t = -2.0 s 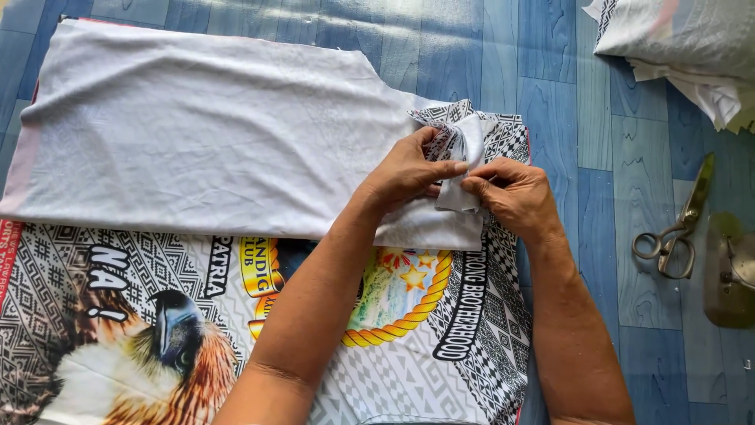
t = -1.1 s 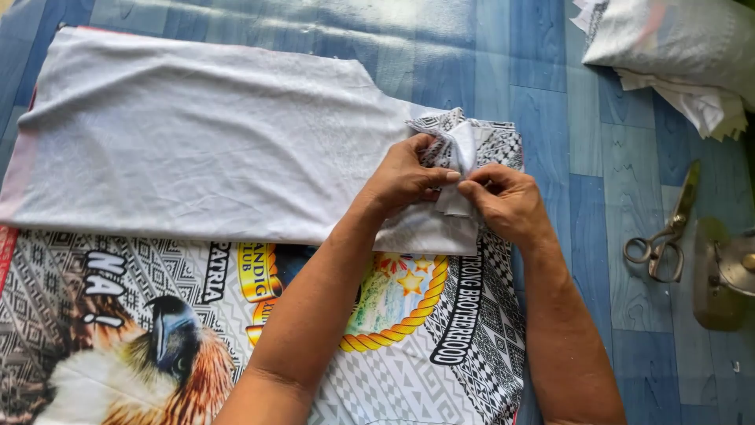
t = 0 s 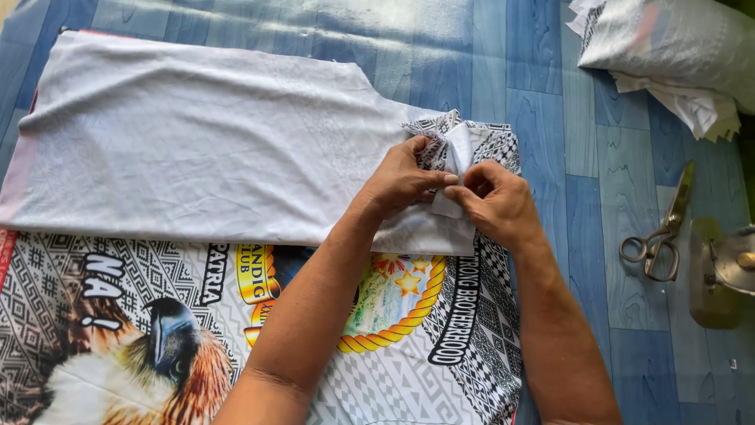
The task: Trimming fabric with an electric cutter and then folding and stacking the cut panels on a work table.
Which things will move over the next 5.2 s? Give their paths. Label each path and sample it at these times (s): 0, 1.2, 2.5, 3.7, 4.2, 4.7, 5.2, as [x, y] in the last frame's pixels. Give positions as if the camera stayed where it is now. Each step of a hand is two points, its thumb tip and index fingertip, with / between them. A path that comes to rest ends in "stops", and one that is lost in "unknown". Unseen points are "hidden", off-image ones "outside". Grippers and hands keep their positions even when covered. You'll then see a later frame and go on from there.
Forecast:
left hand: [463, 179]/[445, 158] [462, 169]/[446, 158] [459, 171]/[446, 157] [460, 171]/[444, 153] [461, 172]/[444, 155] [458, 170]/[442, 154] [459, 162]/[444, 156]
right hand: [446, 191]/[464, 186] [464, 178]/[461, 184] [503, 180]/[499, 177] [467, 188]/[463, 187] [441, 192]/[458, 189] [514, 184]/[514, 191] [453, 179]/[459, 184]

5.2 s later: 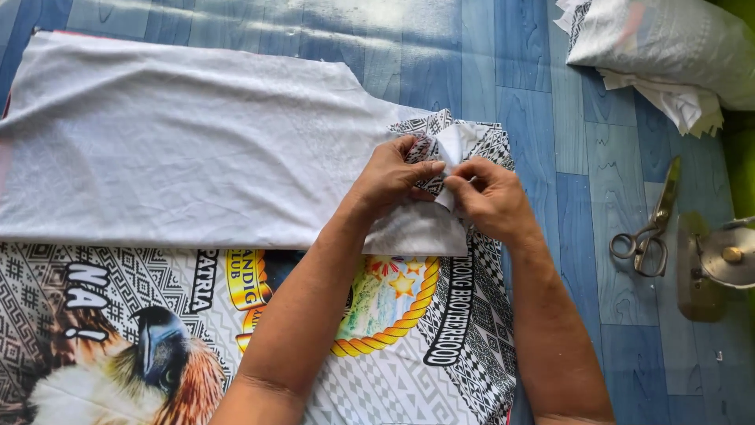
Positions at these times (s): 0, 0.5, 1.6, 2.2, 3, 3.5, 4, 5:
stack of eagle-print shirt panels: [248, 238] [249, 241] [302, 224] [323, 235] [297, 224] [277, 224] [303, 218] [284, 248]
left hand: [452, 161]/[437, 154] [445, 163]/[436, 150] [411, 164]/[415, 142] [394, 208]/[381, 184] [374, 299]/[366, 281] [372, 299]/[364, 284] [390, 273]/[386, 276] [127, 306]/[119, 271]
right hand: [447, 178]/[452, 183] [496, 173]/[499, 164] [476, 229]/[459, 213] [515, 172]/[519, 161] [483, 228]/[465, 214] [475, 251]/[471, 231] [471, 254]/[471, 241] [521, 170]/[518, 163]

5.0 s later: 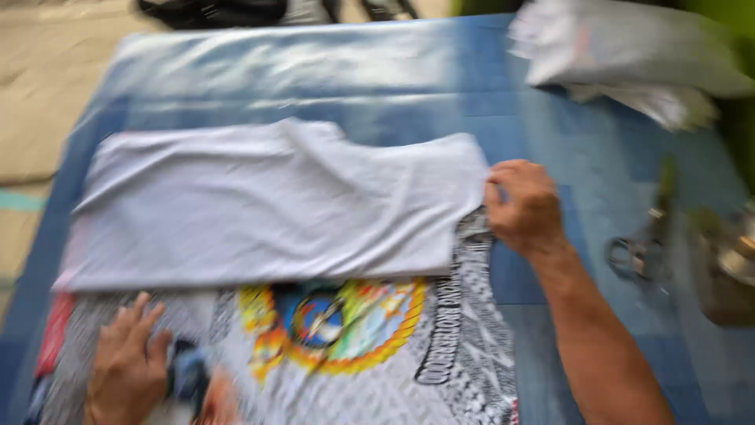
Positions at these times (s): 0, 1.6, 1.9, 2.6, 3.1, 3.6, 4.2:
stack of eagle-print shirt panels: [283, 277] [275, 304] [254, 298] [278, 198] [270, 191] [269, 116] [270, 116]
stack of white sleeve panels with black pattern: [619, 57] [619, 57] [619, 57] [619, 57] [619, 57] [644, 80] [612, 37]
left hand: [169, 334]/[164, 306] [67, 402]/[55, 406] unknown
right hand: [485, 190]/[482, 184] outside/[461, 422] outside/[454, 414] [460, 173]/[510, 137] [428, 200]/[453, 177] [535, 82]/[586, 47] [598, 65]/[591, 47]

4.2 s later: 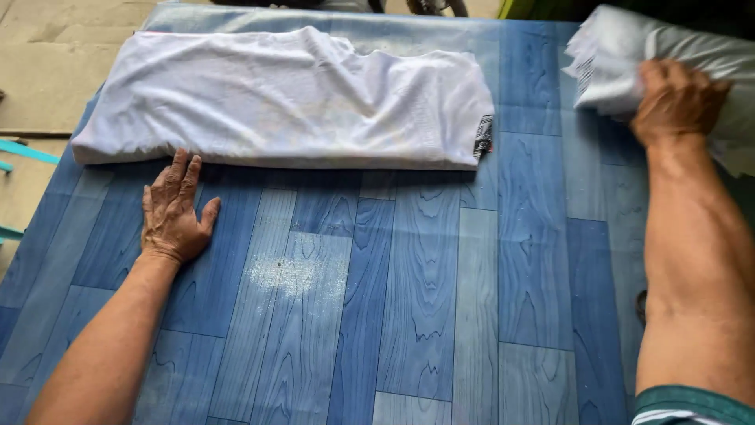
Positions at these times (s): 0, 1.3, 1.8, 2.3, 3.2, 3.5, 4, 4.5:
stack of white sleeve panels with black pattern: [667, 65] outside outside outside [420, 373] [382, 392] [353, 381] [271, 386]
metal tailor's scissors: [641, 305] [641, 305] [704, 283] outside outside stops
left hand: [217, 208]/[196, 160] [366, 396]/[381, 325] outside outside [312, 349]/[336, 332] [302, 413]/[320, 393] [401, 348]/[416, 323] [122, 326]/[120, 316]
right hand: [647, 94]/[643, 74] outside [653, 313]/[664, 281] outside outside/[603, 409] [430, 418]/[493, 360] outside/[481, 384] outside/[530, 399]

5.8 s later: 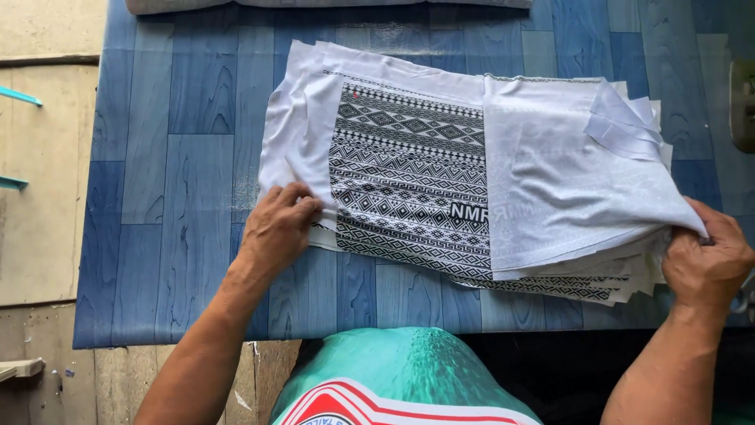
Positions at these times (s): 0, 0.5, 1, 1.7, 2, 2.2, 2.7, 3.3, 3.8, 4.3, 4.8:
stack of white sleeve panels with black pattern: [472, 171] [517, 183] [508, 172] [475, 176] [485, 175] [513, 178] [499, 173] [499, 175] [530, 178] [489, 164] [496, 163]
left hand: [317, 215]/[321, 207] [405, 179]/[412, 151] [425, 165]/[433, 162] [340, 179]/[343, 170] [338, 186]/[342, 174] [337, 190]/[333, 166] [326, 199]/[326, 178] [418, 209]/[424, 178] [467, 178]/[480, 174] [353, 161]/[344, 123] [428, 158]/[431, 129]
right hand: [692, 228]/[685, 199] [462, 183]/[449, 157] [450, 204]/[469, 161] [702, 225]/[713, 223] [705, 223]/[724, 215] [656, 178]/[679, 158] [514, 225]/[519, 201] [668, 211]/[674, 208] [633, 165]/[629, 160] [642, 223]/[658, 209] [667, 222]/[676, 220]

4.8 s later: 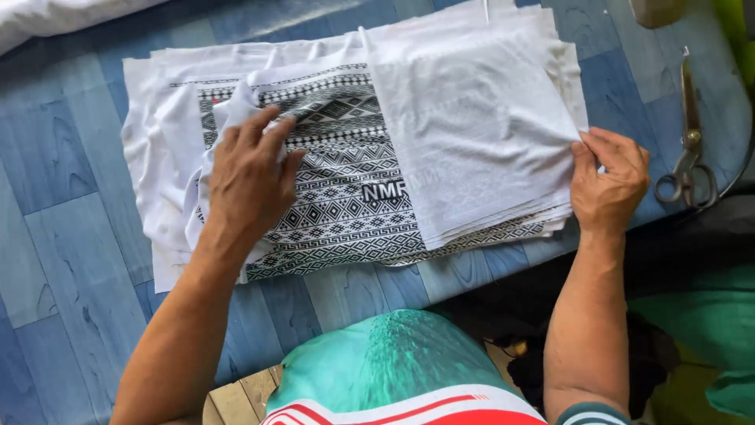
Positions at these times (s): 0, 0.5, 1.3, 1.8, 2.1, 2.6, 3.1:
stack of white sleeve panels with black pattern: [360, 148] [364, 148] [366, 152] [365, 154] [359, 151] [362, 155] [379, 157]
left hand: [303, 157]/[294, 124] [291, 179]/[285, 153] [296, 162]/[280, 117] [318, 195]/[337, 166] [287, 195]/[279, 192] [239, 189]/[203, 152] [226, 192]/[200, 156]
right hand: [576, 141]/[584, 135] [358, 247]/[337, 228] [580, 156]/[585, 151] [509, 133]/[507, 129] [396, 215]/[383, 200] [578, 163]/[583, 161] [318, 273]/[305, 242]

